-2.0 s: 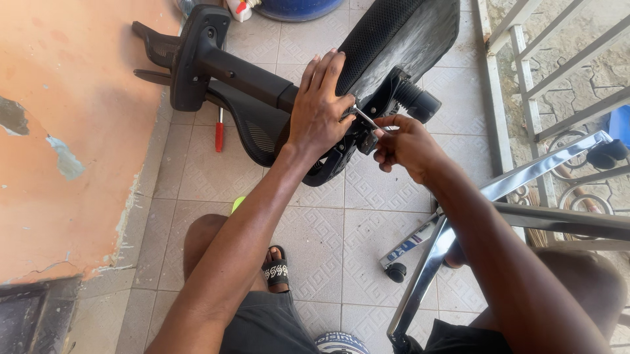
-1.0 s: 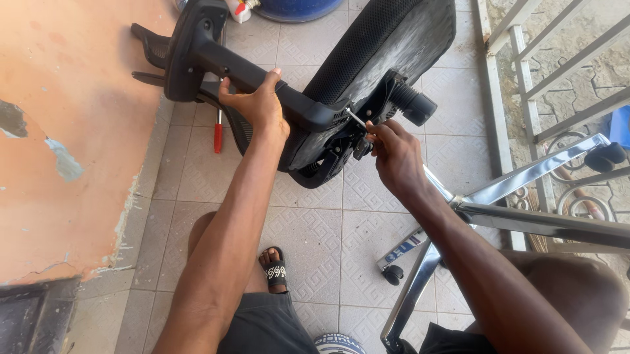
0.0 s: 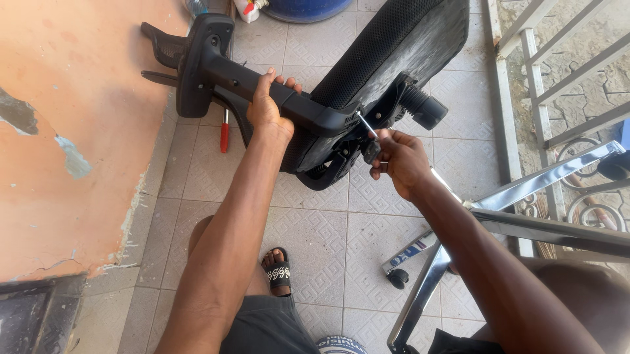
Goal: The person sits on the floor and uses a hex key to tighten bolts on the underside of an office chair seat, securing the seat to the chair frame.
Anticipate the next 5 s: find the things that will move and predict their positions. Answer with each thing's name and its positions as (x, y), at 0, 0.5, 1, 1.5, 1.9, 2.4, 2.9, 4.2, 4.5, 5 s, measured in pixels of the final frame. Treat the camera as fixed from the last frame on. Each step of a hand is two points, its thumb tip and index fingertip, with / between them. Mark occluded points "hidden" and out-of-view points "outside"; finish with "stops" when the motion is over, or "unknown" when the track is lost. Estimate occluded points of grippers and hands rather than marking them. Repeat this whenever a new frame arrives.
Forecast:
black chair armrest: (248, 83) (245, 73) (246, 66) (245, 78) (246, 76) (247, 77) (247, 74) (250, 82) stops
left hand: (274, 68)/(274, 75) (276, 64)/(273, 71) (284, 63)/(278, 67) (275, 67)/(274, 73) (276, 68)/(274, 73) (278, 69)/(276, 73) (277, 67)/(277, 71) (292, 84)/(268, 97) (293, 84)/(264, 101) (289, 88)/(295, 97)
right hand: (382, 132)/(369, 138) (387, 141)/(378, 136) (389, 145)/(389, 123) (388, 129)/(378, 143) (383, 156)/(375, 135) (384, 137)/(387, 141) (379, 135)/(384, 154) (386, 133)/(378, 132) (386, 135)/(374, 142) (389, 134)/(382, 137)

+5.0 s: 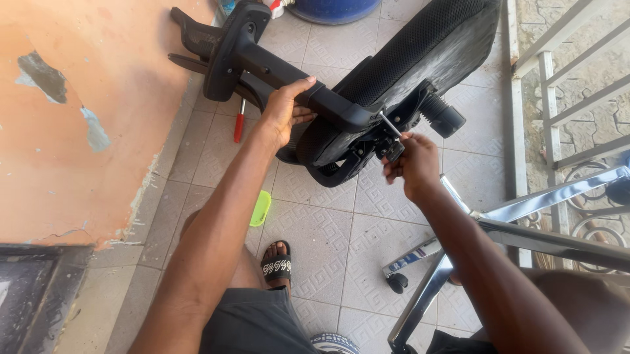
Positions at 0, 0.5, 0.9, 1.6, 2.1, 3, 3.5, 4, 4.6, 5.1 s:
silver hex key: (391, 125) (388, 128) (388, 130) (387, 128) (389, 138) hidden hidden (453, 291) (438, 273) hidden
black chair armrest: (277, 72) (272, 73) (274, 69) (271, 66) (270, 67) (286, 90) (288, 112) stops
left hand: (313, 82)/(316, 92) (311, 80)/(311, 85) (310, 78)/(309, 81) (306, 72)/(299, 74) (311, 64)/(305, 66) (312, 95)/(313, 106) (361, 236)/(345, 224) (419, 267)/(414, 270) (433, 285)/(422, 277) (418, 267)/(412, 268)
right hand: (406, 137)/(398, 139) (401, 141)/(395, 138) (402, 136)/(398, 137) (398, 143)/(390, 129) (402, 140)/(389, 133) (385, 225)/(394, 229) (393, 204)/(389, 203) (482, 289)/(476, 286) (429, 281)/(430, 283) (438, 272)/(432, 280)

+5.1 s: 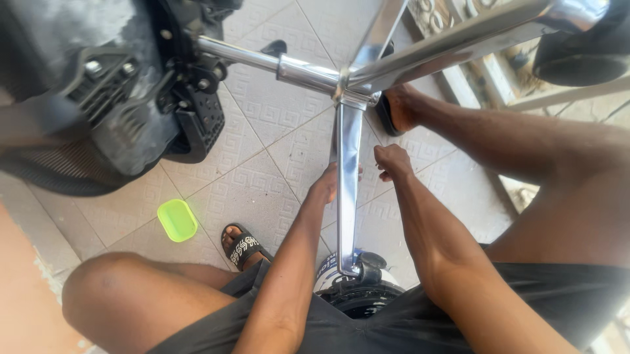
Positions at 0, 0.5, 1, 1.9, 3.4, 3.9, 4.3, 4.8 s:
silver hex key: hidden hidden hidden hidden (116, 106) (117, 111) (129, 101) (116, 104)
black chair armrest: (10, 173) (10, 173) (10, 173) (10, 173) outside outside outside outside
left hand: (358, 165)/(358, 167) (255, 125)/(260, 126) (169, 173)/(176, 171) (59, 197)/(68, 198) outside outside outside outside/(2, 118)
right hand: (381, 153)/(383, 163) (304, 64)/(293, 83) (67, 224)/(89, 207) (183, 84)/(201, 82) (142, 97)/(148, 111) (136, 92)/(151, 109) (143, 73)/(149, 94) (154, 102)/(145, 86)

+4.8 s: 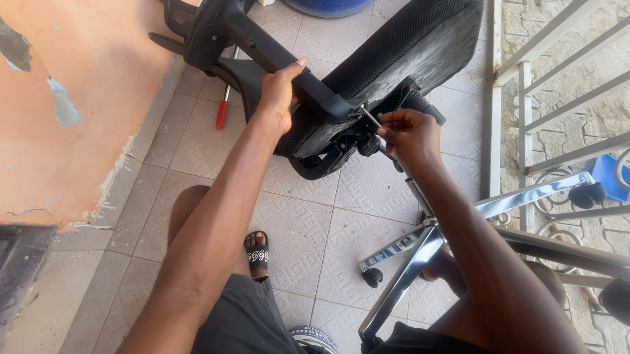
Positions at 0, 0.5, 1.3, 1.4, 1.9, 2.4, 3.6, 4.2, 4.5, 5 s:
left hand: (302, 61)/(297, 67) (303, 65)/(298, 76) (296, 65)/(295, 85) (306, 71)/(304, 78) (310, 70)/(281, 80) (311, 72)/(283, 81) (364, 111)/(357, 124) (367, 106)/(360, 119) (365, 104)/(356, 117) (358, 111)/(347, 80)
right hand: (383, 131)/(384, 121) (384, 125)/(384, 122) (379, 123)/(379, 126) (376, 128)/(376, 127) (376, 144)/(369, 122) (383, 133)/(382, 137) (380, 132)/(386, 146) (387, 120)/(382, 134) (378, 119)/(381, 142) (381, 133)/(380, 145)

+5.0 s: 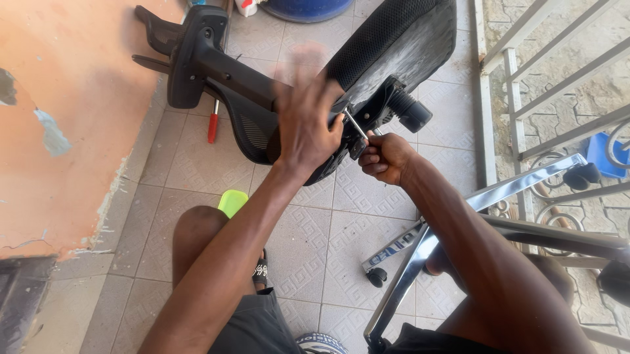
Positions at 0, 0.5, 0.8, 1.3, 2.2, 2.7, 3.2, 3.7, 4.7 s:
black chair armrest: (241, 78) (243, 63) (244, 59) (244, 64) (246, 64) stops
left hand: (344, 112)/(330, 82) (305, 101)/(255, 85) (306, 102)/(255, 81) (299, 89)/(262, 84) (285, 65)/(261, 78) (276, 72)/(248, 73) (256, 69)/(260, 68) (256, 69)/(259, 68) (287, 82)/(238, 64)
right hand: (370, 131)/(371, 143) (373, 127)/(370, 137) (369, 135)/(371, 141) (371, 131)/(366, 137) (381, 125)/(376, 124) (368, 134)/(367, 142) (379, 130)/(369, 131) (366, 134)/(369, 130) (370, 139)/(372, 137)

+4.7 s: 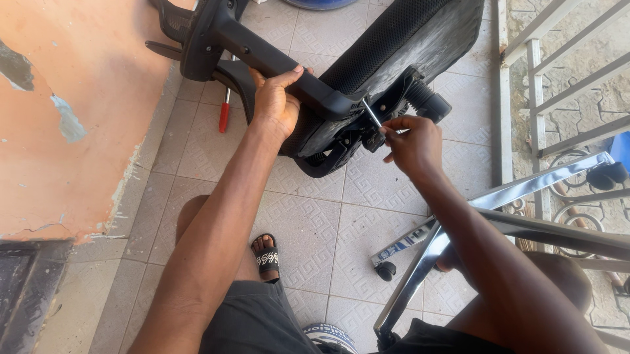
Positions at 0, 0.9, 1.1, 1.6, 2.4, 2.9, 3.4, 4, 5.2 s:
right hand: (384, 132)/(386, 130) (388, 136)/(385, 124) (392, 130)/(382, 125) (389, 123)/(383, 129) (387, 125)/(385, 120) (386, 127)/(382, 119) (398, 118)/(393, 128) (386, 136)/(394, 137) (377, 126)/(388, 128)

